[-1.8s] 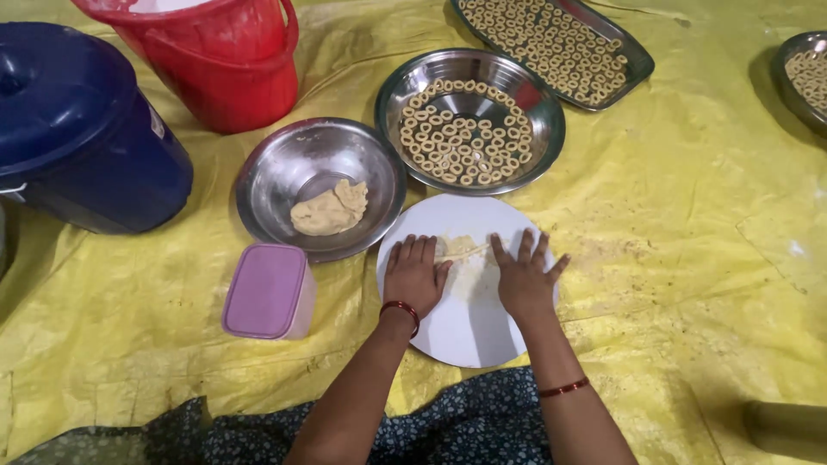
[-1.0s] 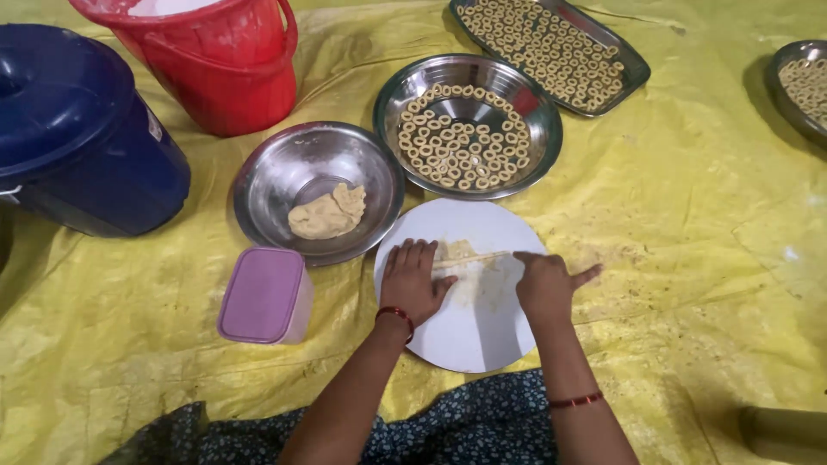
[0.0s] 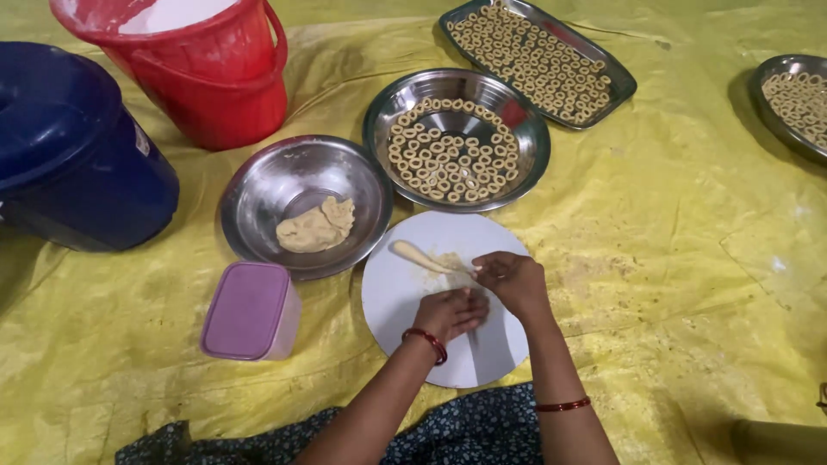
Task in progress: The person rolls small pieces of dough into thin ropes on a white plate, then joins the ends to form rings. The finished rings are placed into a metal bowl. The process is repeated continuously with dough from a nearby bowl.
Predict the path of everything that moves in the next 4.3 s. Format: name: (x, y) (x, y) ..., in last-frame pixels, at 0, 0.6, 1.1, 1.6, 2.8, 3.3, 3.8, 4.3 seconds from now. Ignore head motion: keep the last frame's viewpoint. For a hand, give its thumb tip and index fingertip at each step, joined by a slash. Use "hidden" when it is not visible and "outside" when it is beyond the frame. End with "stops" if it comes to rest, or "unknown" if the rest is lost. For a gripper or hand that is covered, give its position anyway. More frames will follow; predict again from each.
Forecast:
small dough ring: hidden (460, 267) (448, 266) (442, 279) (440, 303) (437, 307) (437, 302) (444, 306)
left hand: (468, 288)/(477, 294) (452, 262)/(450, 256) (447, 263)/(443, 251) (437, 266)/(439, 272) (436, 295)/(427, 281) (432, 301)/(422, 283) (426, 297)/(425, 285) (438, 300)/(435, 286)
right hand: (477, 275)/(480, 263) (481, 270)/(477, 256) (460, 279)/(457, 262) (447, 280)/(447, 268) (445, 290)/(439, 279) (444, 298)/(429, 293) (468, 280)/(451, 272) (486, 265)/(472, 252)

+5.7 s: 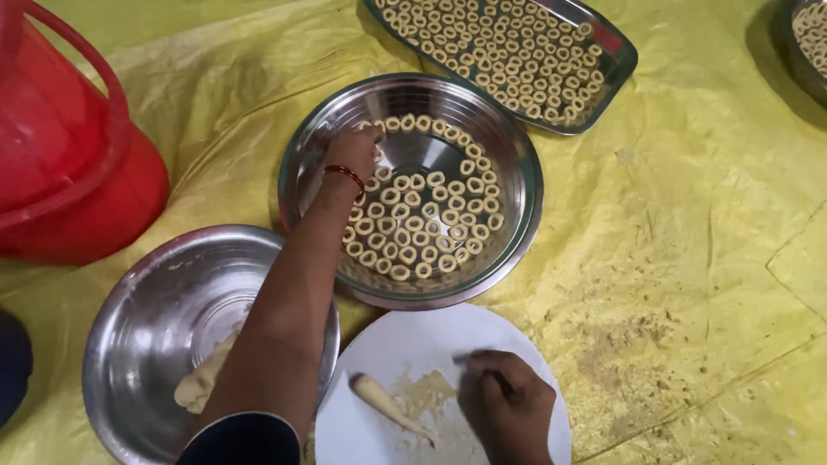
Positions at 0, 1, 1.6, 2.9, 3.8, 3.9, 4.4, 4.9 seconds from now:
tapered dough rope: (386, 404) (386, 404) (390, 413) (393, 385) (380, 419) (379, 400) (379, 423) (386, 439)
left hand: (368, 151)/(380, 137) (378, 156)/(381, 146) (385, 430)/(401, 403) (469, 431)/(436, 372) outside/(429, 421) (450, 451)/(431, 391) outside/(438, 421) outside/(410, 422)
right hand: (487, 376)/(475, 364) (484, 377)/(473, 359) (497, 401)/(484, 374) (494, 396)/(481, 378) (490, 400)/(475, 382) (489, 400)/(475, 383) (489, 396)/(476, 378) (489, 400)/(469, 381)

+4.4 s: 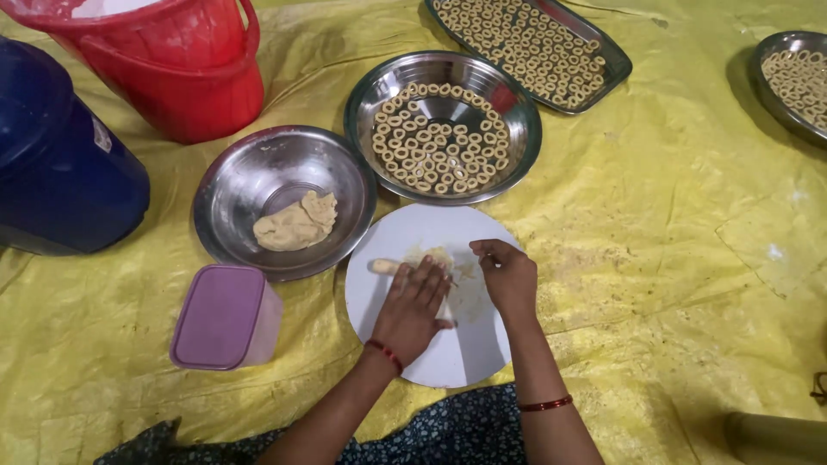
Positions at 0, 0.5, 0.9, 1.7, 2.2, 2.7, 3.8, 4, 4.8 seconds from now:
tapered dough rope: (403, 270) (407, 277) (406, 263) (406, 270) (426, 273) (422, 273) stops
left hand: (452, 325)/(446, 277) (434, 314)/(426, 268) (448, 296)/(428, 251) (443, 319)/(447, 273) (429, 293)/(418, 250) (407, 273)/(410, 240) stops
right hand: (484, 257)/(477, 244) (484, 260)/(472, 246) (482, 259)/(472, 246) (480, 259)/(470, 246) (480, 295)/(470, 256) (463, 315)/(455, 277) (451, 290)/(446, 254) (455, 310)/(448, 278) (472, 297)/(463, 264)

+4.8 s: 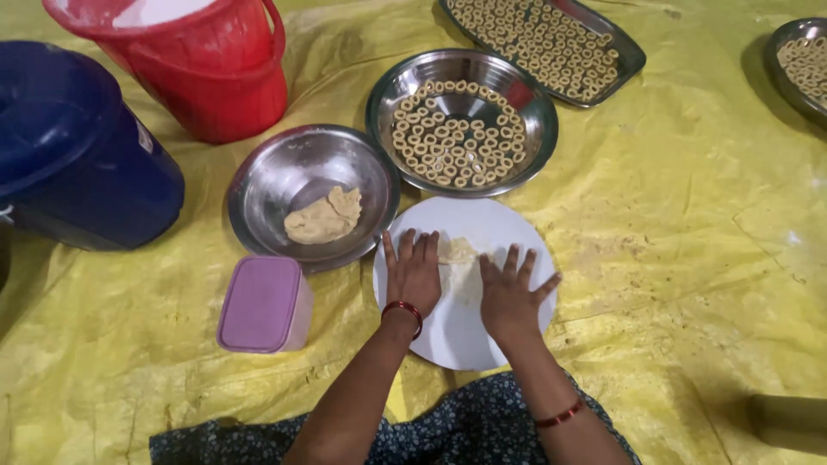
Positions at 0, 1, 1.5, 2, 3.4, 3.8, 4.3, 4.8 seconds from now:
small dough ring: hidden hidden (467, 250) (459, 260) (450, 258) (444, 165) (457, 107) hidden
left hand: (428, 266)/(431, 235) (428, 270)/(434, 239) (456, 263)/(464, 260) (445, 253)/(451, 252) (444, 255)/(446, 246) (449, 174)/(447, 160) (456, 105)/(461, 101) (461, 112)/(450, 116)
right hand: (495, 286)/(486, 255) (483, 254)/(480, 251) (481, 258)/(475, 247) (474, 262)/(469, 253) (490, 259)/(486, 244) (509, 264)/(499, 253) (503, 247)/(500, 245) (503, 248)/(500, 245)

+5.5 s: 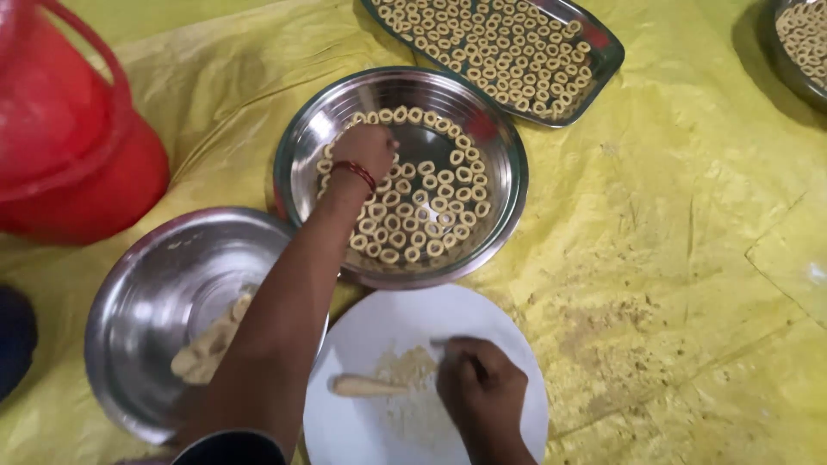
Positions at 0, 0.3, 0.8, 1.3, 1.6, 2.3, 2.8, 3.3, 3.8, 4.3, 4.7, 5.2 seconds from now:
tapered dough rope: (367, 386) (367, 386) (386, 393) (390, 344) (376, 386) (397, 411) (404, 419) (411, 428) (418, 436) (400, 426) (385, 417) (388, 419)
left hand: (395, 143)/(389, 145) (404, 275)/(397, 277) (406, 407)/(396, 375) (469, 341)/(435, 279) (445, 448)/(418, 372) (434, 447)/(405, 377) (446, 350)/(416, 286) (456, 357)/(427, 290) (450, 461)/(411, 388) (452, 366)/(424, 301) (485, 457)/(439, 387) outside/(445, 389)
right hand: (460, 361)/(449, 354) (481, 349)/(470, 329) (521, 360)/(522, 340) (513, 354)/(513, 331) (512, 352)/(512, 330) (507, 351)/(508, 331) (507, 349)/(507, 330) (502, 348)/(502, 329) (500, 348)/(500, 329) (503, 349)/(502, 329) (508, 347)/(510, 326) (508, 347)/(509, 326)

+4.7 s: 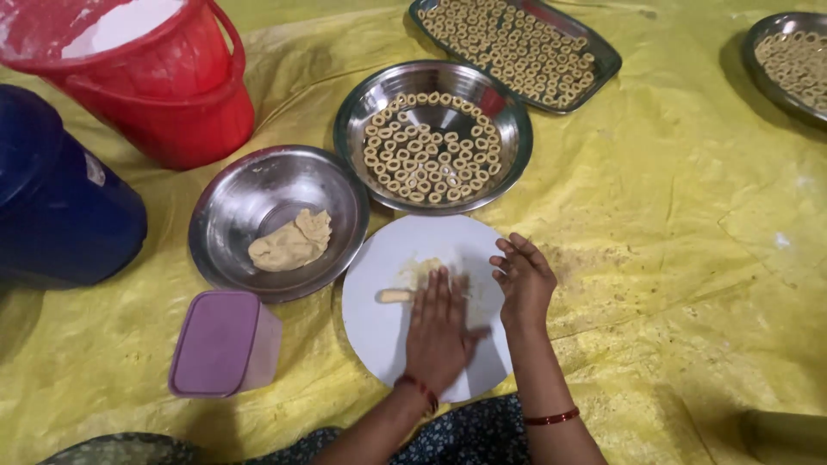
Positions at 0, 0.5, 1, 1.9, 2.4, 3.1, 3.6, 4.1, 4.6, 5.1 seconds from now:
tapered dough rope: (413, 297) (415, 301) (428, 274) (438, 274) stops
left hand: (489, 328)/(456, 275) (492, 340)/(460, 281) (449, 281)/(439, 243) (433, 282)/(435, 267) (434, 282)/(434, 268) (427, 281)/(434, 243) (426, 280)/(433, 244) (432, 281)/(433, 246) (434, 279)/(432, 244) (422, 280)/(432, 244)
right hand: (510, 250)/(511, 237) (509, 249)/(510, 237) (493, 265)/(480, 253) (474, 277)/(457, 252) (475, 286)/(457, 261) (460, 299)/(453, 266) (459, 298)/(452, 264) (457, 303)/(454, 268) (454, 304)/(450, 273) (462, 295)/(453, 261)

